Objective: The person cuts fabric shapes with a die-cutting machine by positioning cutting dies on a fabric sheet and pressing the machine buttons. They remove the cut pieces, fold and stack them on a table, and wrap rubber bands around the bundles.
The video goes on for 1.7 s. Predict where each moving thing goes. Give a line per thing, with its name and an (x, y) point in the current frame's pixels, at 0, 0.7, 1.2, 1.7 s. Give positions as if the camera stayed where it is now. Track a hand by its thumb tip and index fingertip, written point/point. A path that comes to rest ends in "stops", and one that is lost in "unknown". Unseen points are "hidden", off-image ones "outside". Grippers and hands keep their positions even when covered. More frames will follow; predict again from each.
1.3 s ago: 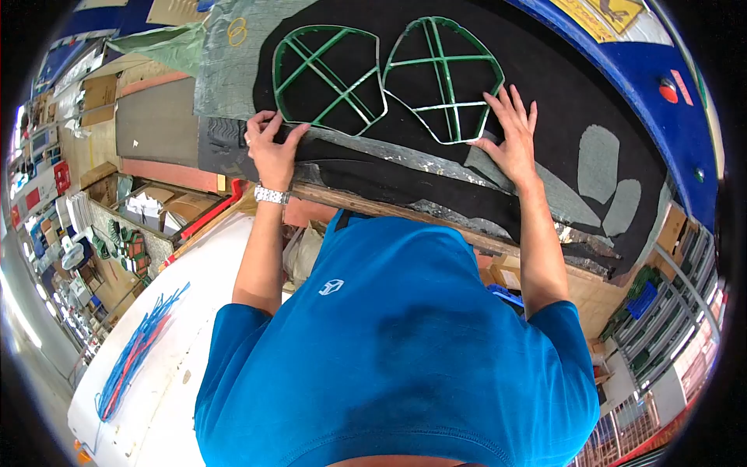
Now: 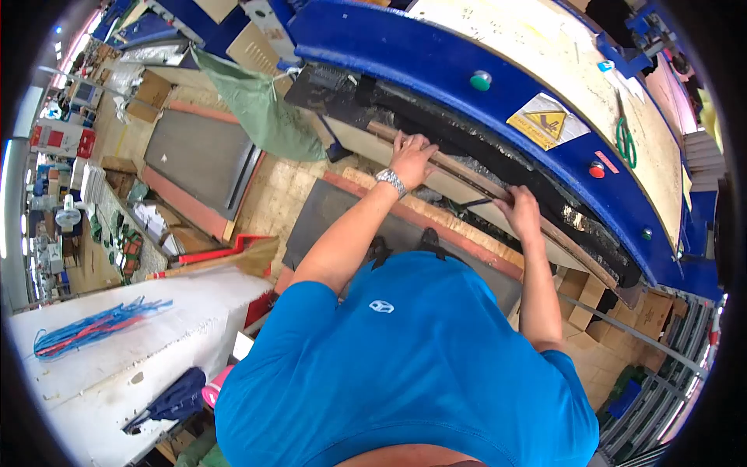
green metal cutting die: hidden hidden (459, 145) (513, 163)
sliding cutting board with wooden edge: (461, 158) (497, 184) (462, 211) (462, 211)
left hand: (431, 169)/(436, 146) (423, 177)/(426, 158) (432, 178)/(437, 171) (468, 178)/(462, 188)
right hand: (498, 202)/(508, 193) (490, 208)/(502, 200) (460, 191)/(459, 156) (509, 207)/(514, 176)

